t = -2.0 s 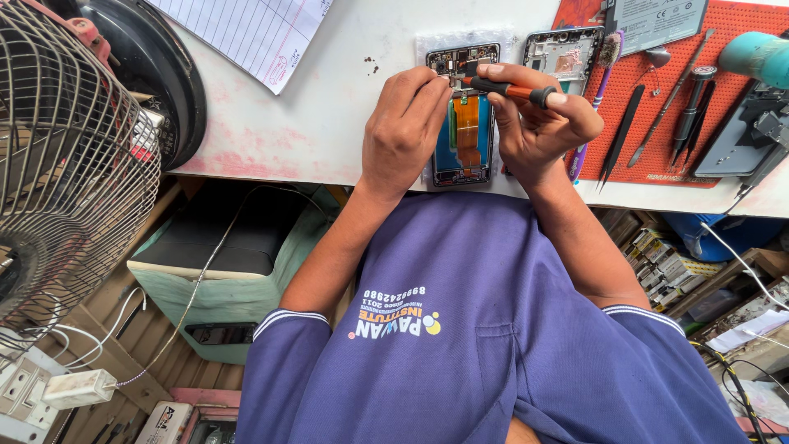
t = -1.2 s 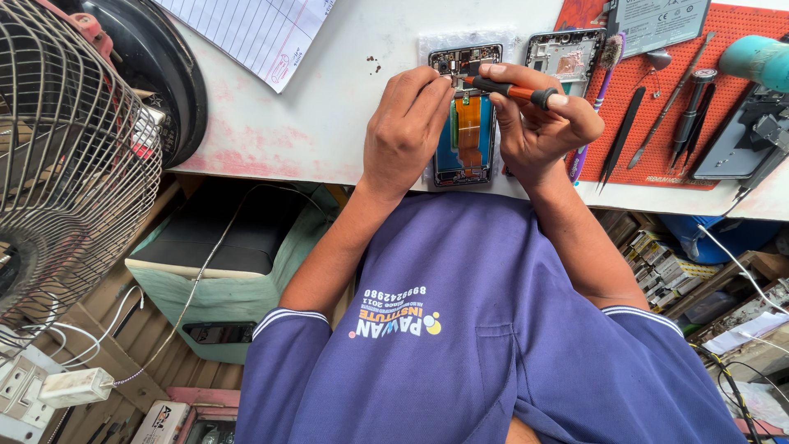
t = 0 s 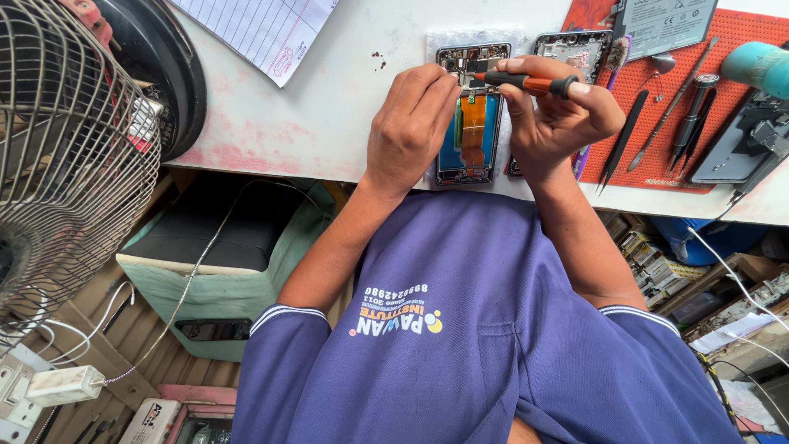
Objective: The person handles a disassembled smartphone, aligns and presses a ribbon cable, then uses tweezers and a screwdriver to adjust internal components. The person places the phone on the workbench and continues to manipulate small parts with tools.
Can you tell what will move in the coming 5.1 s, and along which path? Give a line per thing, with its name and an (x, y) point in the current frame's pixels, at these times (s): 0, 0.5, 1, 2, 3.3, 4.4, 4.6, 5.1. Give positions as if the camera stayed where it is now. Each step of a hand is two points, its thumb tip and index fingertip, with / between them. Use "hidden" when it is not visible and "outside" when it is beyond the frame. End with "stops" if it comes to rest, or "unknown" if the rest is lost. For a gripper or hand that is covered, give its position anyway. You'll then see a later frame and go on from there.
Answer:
orange and black screwdriver: (520, 81) (513, 77) (510, 75) (453, 108) (431, 116) (432, 115) (435, 115) (440, 111)
right hand: (499, 82)/(572, 76) (492, 77)/(564, 70) (487, 76)/(556, 70) (453, 113)/(475, 122) (434, 131)/(459, 133) (438, 127)/(458, 130) (441, 125)/(464, 128) (448, 119)/(469, 124)

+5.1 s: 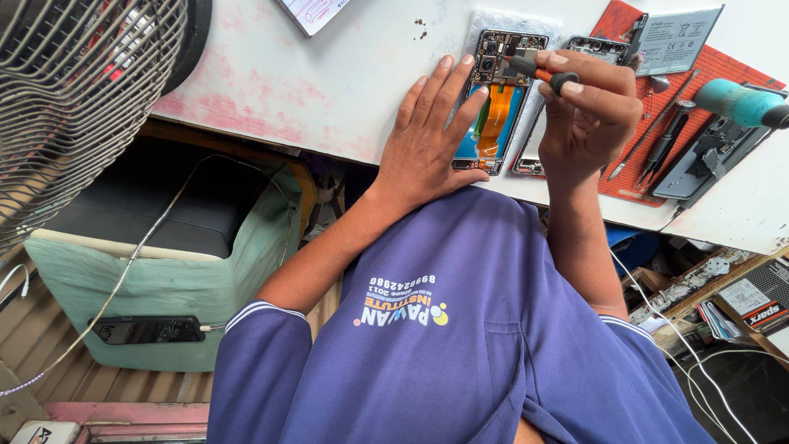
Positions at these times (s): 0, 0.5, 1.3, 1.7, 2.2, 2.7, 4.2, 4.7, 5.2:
orange and black screwdriver: (540, 73) (538, 75) (539, 73) (539, 73) (540, 73) (648, 117) (642, 114) stops
opened smartphone with orange ribbon cable: (497, 102) (497, 102) (497, 102) (497, 102) (497, 102) (497, 102) (506, 109) (525, 166) (528, 184)
left hand: (495, 184)/(488, 83) (494, 182)/(489, 84) (495, 183)/(489, 84) (495, 185)/(489, 85) (495, 184)/(489, 89) (524, 124)/(504, 40) (516, 136)/(503, 88) (547, 199)/(550, 141) (578, 239)/(566, 169)
right hand: (541, 84)/(576, 88) (536, 89)/(577, 92) (535, 84)/(576, 88) (542, 84)/(578, 88) (546, 87)/(582, 90) (698, 79)/(729, 67) (556, 135)/(591, 84) (599, 187)/(617, 140) (600, 211)/(625, 179)

